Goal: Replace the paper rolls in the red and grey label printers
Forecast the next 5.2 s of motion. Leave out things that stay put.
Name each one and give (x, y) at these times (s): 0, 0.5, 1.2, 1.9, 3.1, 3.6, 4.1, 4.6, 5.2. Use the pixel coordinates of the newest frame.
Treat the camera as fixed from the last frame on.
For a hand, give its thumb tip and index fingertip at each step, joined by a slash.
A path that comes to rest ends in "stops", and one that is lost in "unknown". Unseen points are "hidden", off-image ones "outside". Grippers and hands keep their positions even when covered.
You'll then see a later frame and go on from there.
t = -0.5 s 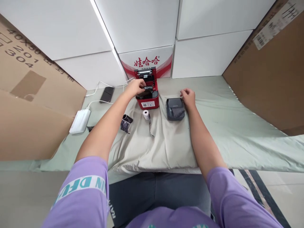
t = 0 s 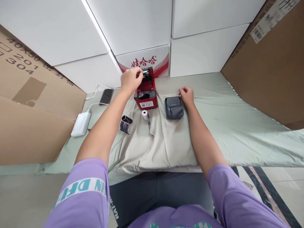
right hand: (180, 90)/(180, 92) (179, 89)/(180, 92) (178, 91)/(178, 93) (179, 91)/(179, 93) (184, 90)/(180, 93) (185, 89)/(182, 93) (183, 90)/(180, 93) (185, 85)/(181, 94) (184, 85)/(180, 93)

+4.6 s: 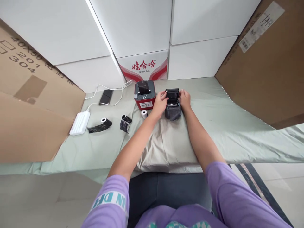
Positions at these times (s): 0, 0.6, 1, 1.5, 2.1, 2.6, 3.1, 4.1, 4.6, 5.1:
white paper roll with dark purple tail: (173, 101) (174, 101) (174, 103) (131, 112) (138, 119) stops
black paper roll with glossy tail: (106, 122) (106, 122) (106, 122) hidden hidden (108, 111) (156, 95) (163, 96) (174, 100) (173, 100)
left hand: (165, 102)/(167, 92) (169, 103)/(173, 102) (170, 104)/(171, 103) (135, 109)/(131, 111) (123, 110)/(119, 107) (107, 112)/(104, 109) (153, 95)/(149, 94) (165, 99)/(161, 92) (178, 99)/(172, 99) (174, 100)/(170, 101)

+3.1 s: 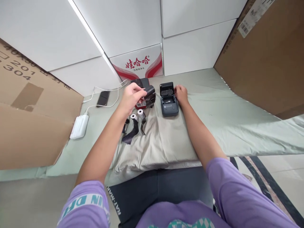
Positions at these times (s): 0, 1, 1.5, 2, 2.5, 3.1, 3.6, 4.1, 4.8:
black paper roll with glossy tail: (148, 92) (157, 93) (170, 95) (170, 96) (170, 97) hidden hidden hidden hidden
left hand: (146, 92)/(142, 91) (159, 95)/(155, 89) (174, 94)/(168, 94) (171, 96)/(167, 96) (163, 92)/(167, 82) (162, 104)/(169, 100) (167, 104)/(169, 103) (127, 95)/(130, 93) (126, 99)/(132, 96)

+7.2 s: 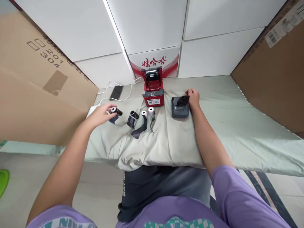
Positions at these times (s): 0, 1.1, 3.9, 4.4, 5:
white paper roll with dark purple tail: (144, 115) (143, 96) hidden hidden hidden

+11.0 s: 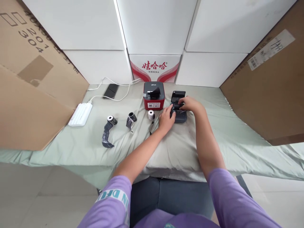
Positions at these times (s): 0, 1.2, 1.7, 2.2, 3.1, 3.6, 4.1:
black paper roll with mottled tail: (112, 120) (112, 120) (140, 96) (178, 106) (179, 107) hidden hidden
black paper roll with glossy tail: (178, 106) (160, 115) stops
left hand: (174, 113)/(173, 104) (188, 128)/(192, 126) unknown
right hand: (180, 109)/(178, 105) (121, 118)/(118, 115) (141, 97)/(129, 83) (181, 106)/(176, 103) (181, 95)/(179, 90) (178, 98)/(179, 103) unknown

